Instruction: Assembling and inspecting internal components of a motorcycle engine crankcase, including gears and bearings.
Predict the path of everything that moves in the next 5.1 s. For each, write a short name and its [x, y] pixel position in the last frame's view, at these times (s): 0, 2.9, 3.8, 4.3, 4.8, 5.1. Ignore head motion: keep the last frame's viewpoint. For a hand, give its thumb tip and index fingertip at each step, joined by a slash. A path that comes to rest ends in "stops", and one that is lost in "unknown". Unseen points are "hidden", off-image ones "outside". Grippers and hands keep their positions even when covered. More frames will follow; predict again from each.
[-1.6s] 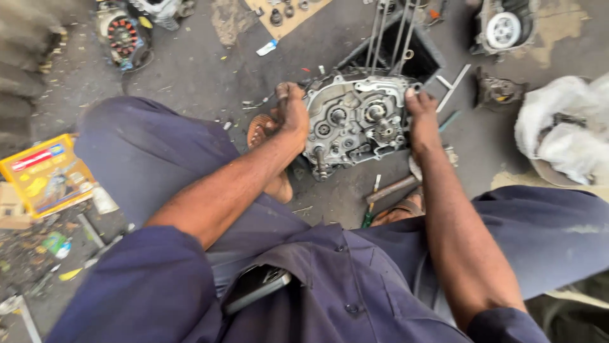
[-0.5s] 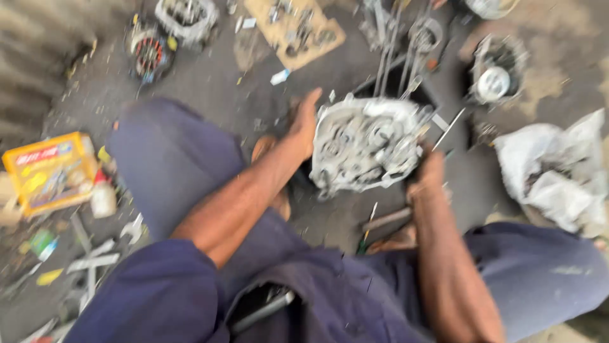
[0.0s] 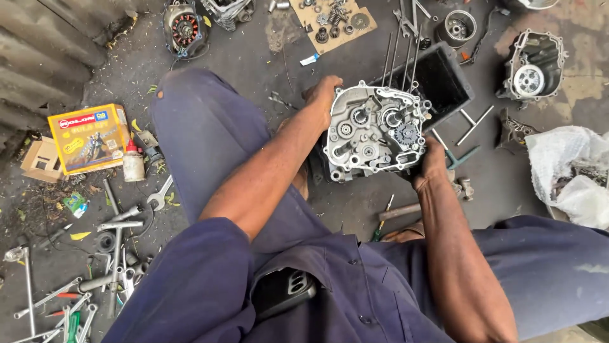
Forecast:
left hand: [339, 78]/[325, 87] [512, 284]/[528, 277] [260, 55]/[259, 50] [266, 62]/[251, 49] [365, 23]/[362, 3] [570, 25]/outside

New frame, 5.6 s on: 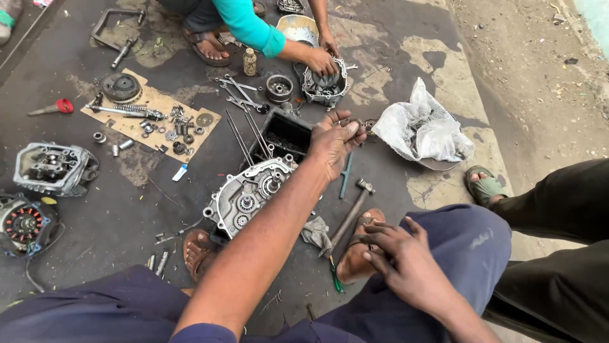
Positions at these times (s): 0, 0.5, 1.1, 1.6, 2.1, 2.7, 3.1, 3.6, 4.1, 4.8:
silver engine crankcase: [252, 195] [252, 195] [252, 195] [229, 237] [228, 234] [238, 227] [259, 215] [278, 215] [276, 215] [249, 220]
left hand: [356, 124]/[348, 113] [309, 140]/[312, 130] [232, 295]/[239, 292] [243, 297]/[246, 296] [254, 301]/[258, 302] [272, 295]/[275, 291] [279, 253]/[279, 244] [268, 252]/[269, 242] [269, 254]/[271, 244] [259, 239]/[256, 236]
right hand: [369, 256]/[362, 236] [342, 249]/[342, 232] [274, 239]/[259, 189] [277, 244]/[252, 207] [269, 246]/[264, 188] [266, 236]/[267, 199] [276, 235]/[279, 201] [277, 236]/[279, 203] [279, 237]/[278, 204] [273, 237]/[270, 200]

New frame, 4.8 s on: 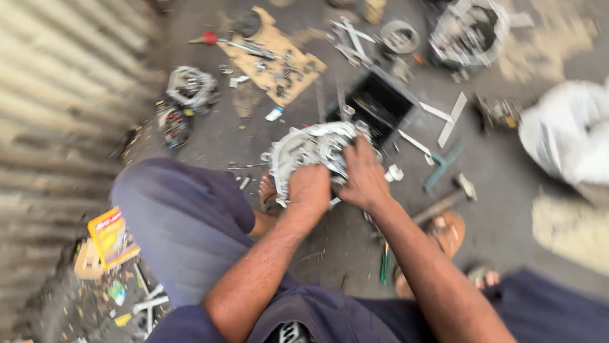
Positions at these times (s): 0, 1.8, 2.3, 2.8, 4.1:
silver engine crankcase: [314, 157] [278, 146] stops
left hand: [322, 182]/[322, 178] [283, 81]/[285, 74] [238, 94]/[222, 96] [165, 86]/[187, 97] [250, 178]/[257, 160]

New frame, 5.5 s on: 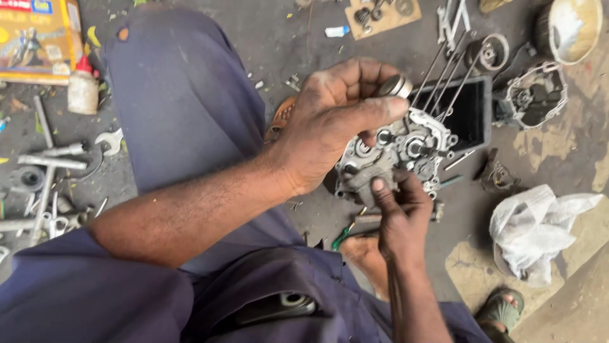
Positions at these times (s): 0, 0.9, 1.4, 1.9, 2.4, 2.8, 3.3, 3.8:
dirty grey rag: [373, 179] [396, 195] [418, 195] [404, 209] [327, 211] [341, 221] stops
small round steel ratchet gear: [395, 90] [399, 142] [374, 134] [369, 130] [364, 156] [366, 176] [352, 173] [356, 174]
left hand: [397, 105]/[401, 84] [401, 156]/[407, 134] [371, 152]/[388, 126] [366, 149]/[380, 121] [355, 177]/[383, 157] [353, 190]/[377, 172] [337, 176]/[354, 163] [335, 175]/[346, 167]
right hand: [374, 181]/[378, 176] [378, 213]/[383, 190] [411, 197]/[416, 197] [415, 198]/[410, 202] [353, 218]/[358, 219] [360, 212]/[371, 197] [346, 187]/[360, 169] [345, 189]/[360, 166]

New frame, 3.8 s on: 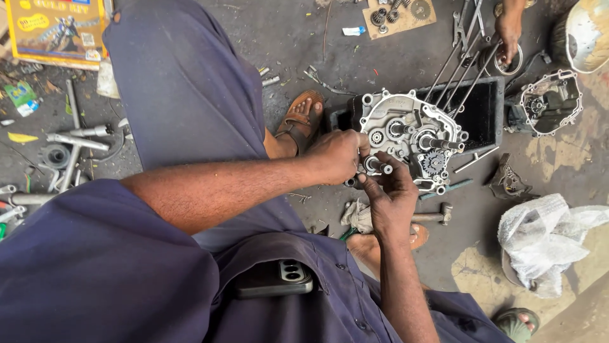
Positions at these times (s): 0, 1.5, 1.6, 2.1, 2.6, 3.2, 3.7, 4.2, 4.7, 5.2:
small round steel ratchet gear: [372, 164] [369, 160] [367, 159] [363, 159] [354, 148] [351, 147] [357, 148] [354, 151] [358, 150] [364, 161]
left hand: [352, 164]/[362, 157] [342, 152]/[351, 149] [342, 157]/[355, 150] [346, 162]/[358, 145] [351, 159]/[358, 140] [350, 157]/[353, 136] [350, 155]/[363, 135] [341, 144]/[363, 147] [343, 160]/[366, 142] [347, 157]/[341, 144]
right hand: [361, 178]/[377, 156] [367, 171]/[376, 155] [367, 171]/[374, 155] [372, 168]/[383, 154] [382, 165]/[393, 157] [384, 168]/[394, 159] [381, 168]/[390, 159] [377, 170]/[387, 163] [373, 170]/[380, 160] [362, 169]/[367, 149]

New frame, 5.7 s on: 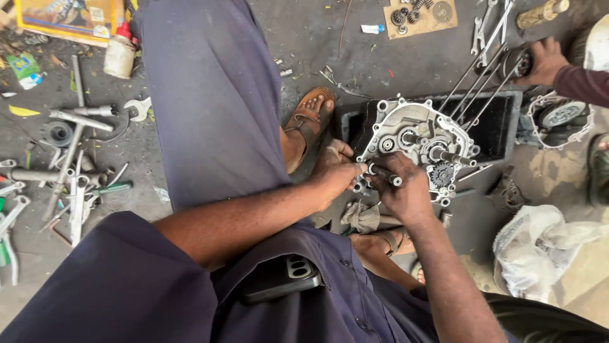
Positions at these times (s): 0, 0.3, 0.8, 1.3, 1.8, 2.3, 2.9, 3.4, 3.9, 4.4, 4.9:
small round steel ratchet gear: [373, 169] [373, 168] [371, 167] [371, 164] [360, 164] [355, 166] hidden hidden [357, 155] [352, 152] [348, 148]
left hand: [365, 165]/[355, 154] [365, 164]/[356, 151] [362, 168]/[354, 150] [363, 166]/[352, 144] [354, 171]/[350, 135] [348, 172]/[358, 160] [348, 162]/[358, 154] [352, 162]/[346, 162] [352, 164]/[363, 144] [344, 160]/[354, 135] [347, 164]/[354, 138]
right hand: [372, 178]/[373, 161] [369, 179]/[374, 161] [367, 179]/[367, 160] [401, 165]/[392, 170] [381, 155]/[383, 181] [371, 156]/[371, 178] [359, 153]/[356, 170] [373, 151]/[358, 165] [384, 167]/[381, 151] [368, 150]/[363, 135] [382, 143]/[362, 148]

